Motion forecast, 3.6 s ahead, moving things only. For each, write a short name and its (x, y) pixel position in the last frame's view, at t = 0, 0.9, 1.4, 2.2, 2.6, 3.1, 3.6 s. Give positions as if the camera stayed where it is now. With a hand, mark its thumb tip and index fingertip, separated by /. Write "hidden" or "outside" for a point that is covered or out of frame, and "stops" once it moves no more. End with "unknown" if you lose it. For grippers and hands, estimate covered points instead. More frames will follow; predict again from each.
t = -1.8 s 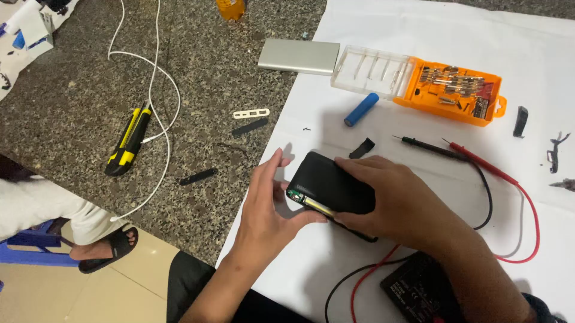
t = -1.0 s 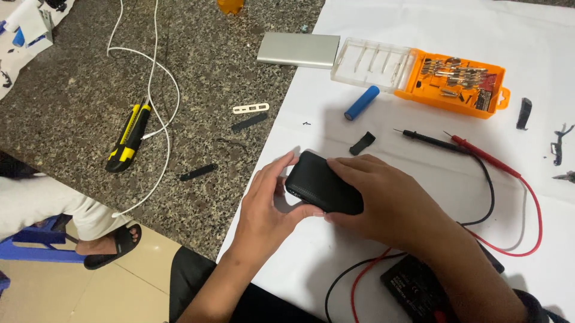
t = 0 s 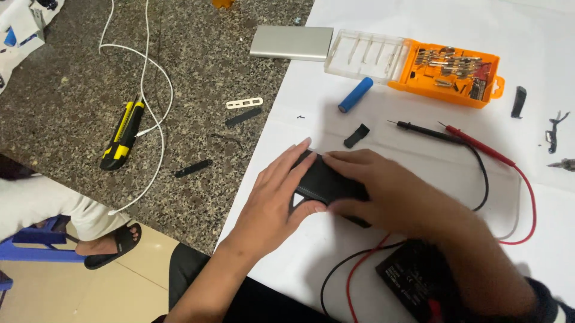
power bank body with battery and circuit board: (331, 194) (344, 201) (340, 201) (340, 203) (340, 167) (407, 89) (401, 101)
black power bank cover: (331, 184) (346, 193) (343, 193) (344, 187) (341, 156) (416, 83) (407, 96)
left hand: (324, 206)/(314, 156) (342, 218)/(351, 173) (332, 221)/(346, 173) (336, 215)/(342, 171) (342, 181)/(335, 149) (365, 50)/(374, 64) (366, 61)/(386, 71)
right hand: (333, 210)/(320, 158) (376, 192)/(361, 179) (371, 193)/(358, 178) (376, 240)/(341, 170) (362, 174)/(342, 152) (403, 113)/(413, 102) (398, 121)/(410, 96)

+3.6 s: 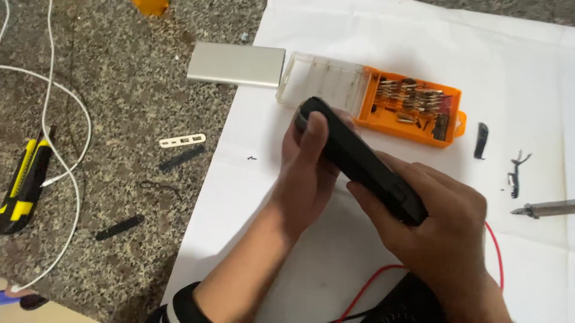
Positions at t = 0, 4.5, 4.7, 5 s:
power bank body with battery and circuit board: (359, 163) (344, 163) (343, 168) (343, 182)
black power bank cover: (367, 157) (313, 152) (311, 146) (318, 153)
left hand: (315, 118)/(341, 121) (334, 117)/(322, 121) (341, 127)/(325, 116) (345, 128)/(335, 100)

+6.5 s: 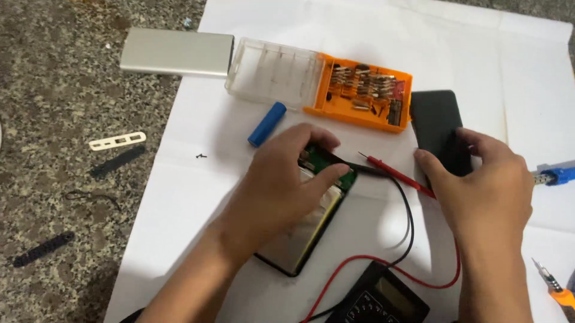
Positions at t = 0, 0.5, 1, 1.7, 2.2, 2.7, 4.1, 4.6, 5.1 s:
power bank body with battery and circuit board: (305, 215) (330, 213) (307, 210) stops
black power bank cover: (443, 136) (451, 124) (467, 127) (460, 142) stops
red multimeter probe: (399, 176) (399, 176) (399, 176) (394, 174) (416, 148) (485, 135) (389, 147) (369, 155) (364, 157)
black multimeter probe: (359, 168) (359, 168) (359, 168) (359, 168) (361, 141) (247, 102) (264, 116) (273, 119) (276, 120)
black digital multimeter: (377, 305) (377, 305) (410, 307) (394, 286) (373, 283) stops
left hand: (343, 170)/(337, 150) (375, 226)/(376, 202) (393, 310)/(381, 321) (372, 313)/(369, 312) (347, 154)/(354, 136) (260, 100)/(280, 98) (266, 101)/(289, 133) (278, 109)/(298, 128) (284, 110)/(298, 129)
right hand: (421, 154)/(459, 134) (435, 147)/(466, 125) (447, 151)/(483, 121) (378, 176)/(373, 154) (397, 160)/(407, 134) (491, 122)/(509, 96) (377, 133)/(348, 151) (351, 147)/(334, 154) (344, 152)/(326, 154)

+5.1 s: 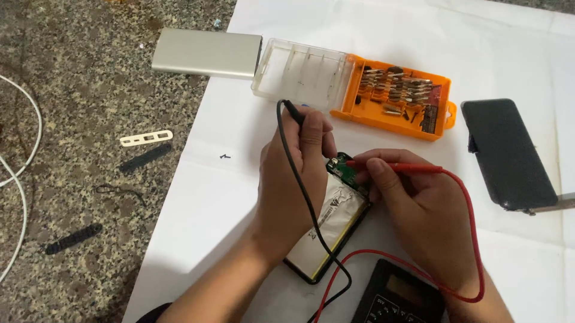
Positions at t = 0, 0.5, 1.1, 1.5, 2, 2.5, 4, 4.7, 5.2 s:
red multimeter probe: (395, 166) (394, 168) (396, 167) (400, 164) (395, 167) (399, 165) (428, 164) stops
black multimeter probe: (303, 123) (303, 119) (305, 120) (305, 121) (307, 120) (307, 121) (309, 122) (315, 123) (315, 122)
left hand: (313, 114)/(326, 134) (313, 114)/(326, 131) (315, 115)/(326, 136) (316, 116)/(327, 134) (318, 116)/(329, 139) (319, 118)/(330, 140) (327, 123)/(336, 143) (333, 123)/(339, 144) (332, 121)/(339, 145)
right hand: (373, 160)/(353, 160) (373, 160)/(355, 161) (374, 158)/(355, 164) (378, 154)/(359, 160) (371, 158)/(354, 164) (377, 155)/(359, 161) (422, 138)/(390, 170) (414, 145)/(387, 177) (414, 145)/(388, 179)

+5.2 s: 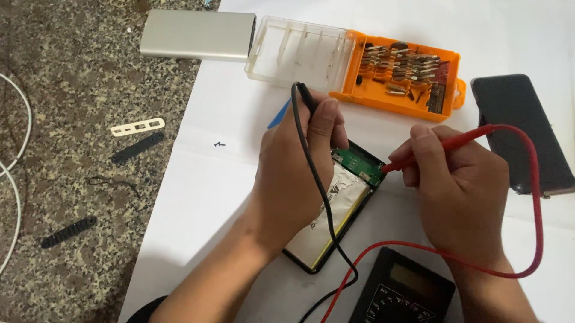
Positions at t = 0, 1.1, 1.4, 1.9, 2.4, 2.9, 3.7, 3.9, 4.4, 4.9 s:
red multimeter probe: (437, 148) (430, 146) (430, 147) (429, 146) (430, 146) (423, 143) (410, 146) (411, 146) (401, 163) (403, 166)
black multimeter probe: (313, 106) (320, 110) (322, 112) (324, 112) (333, 114) (366, 118) (369, 127) (370, 127) (366, 147) (369, 149)
black digital multimeter: (403, 296) (403, 296) (403, 296) (403, 296) (403, 296) (403, 296) (403, 296) (403, 296) (398, 316) (395, 321)
left hand: (328, 100)/(337, 127) (338, 107)/(344, 127) (339, 106)/(345, 129) (343, 106)/(349, 128) (350, 114)/(358, 136) (375, 131)/(377, 90) (320, 175)/(340, 148) outside outside outside
right hand: (419, 125)/(390, 163) (413, 123)/(383, 153) (412, 125)/(383, 154) (412, 124)/(384, 155) (408, 126)/(383, 158) (388, 136)/(371, 113) (368, 142)/(359, 153) (370, 145)/(351, 142) (373, 160)/(355, 146) (378, 162)/(358, 149)

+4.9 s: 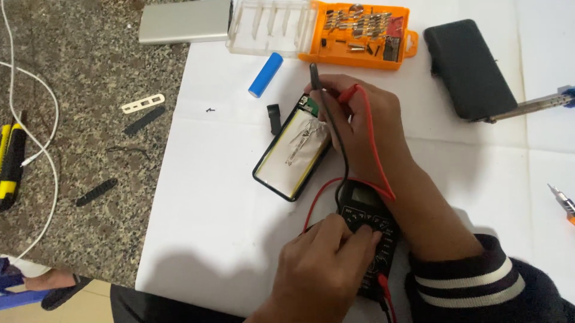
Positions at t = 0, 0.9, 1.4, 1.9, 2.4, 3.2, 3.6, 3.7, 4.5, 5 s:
red multimeter probe: (346, 95) (359, 83) (369, 81) (383, 73) (371, 79) stops
black multimeter probe: (317, 84) (324, 70) (294, 61) (289, 56) (284, 56) (287, 58) stops
left hand: (376, 231)/(361, 247) (285, 75)/(284, 42) (292, 35)/(302, 34) (281, 30)/(293, 33) (280, 32)/(292, 34) (283, 33)/(296, 34) stops
right hand: (324, 92)/(310, 87) (322, 85)/(318, 101) (334, 78)/(323, 65) (366, 56)/(358, 63) (378, 53)/(357, 81) (373, 54)/(354, 86) stops

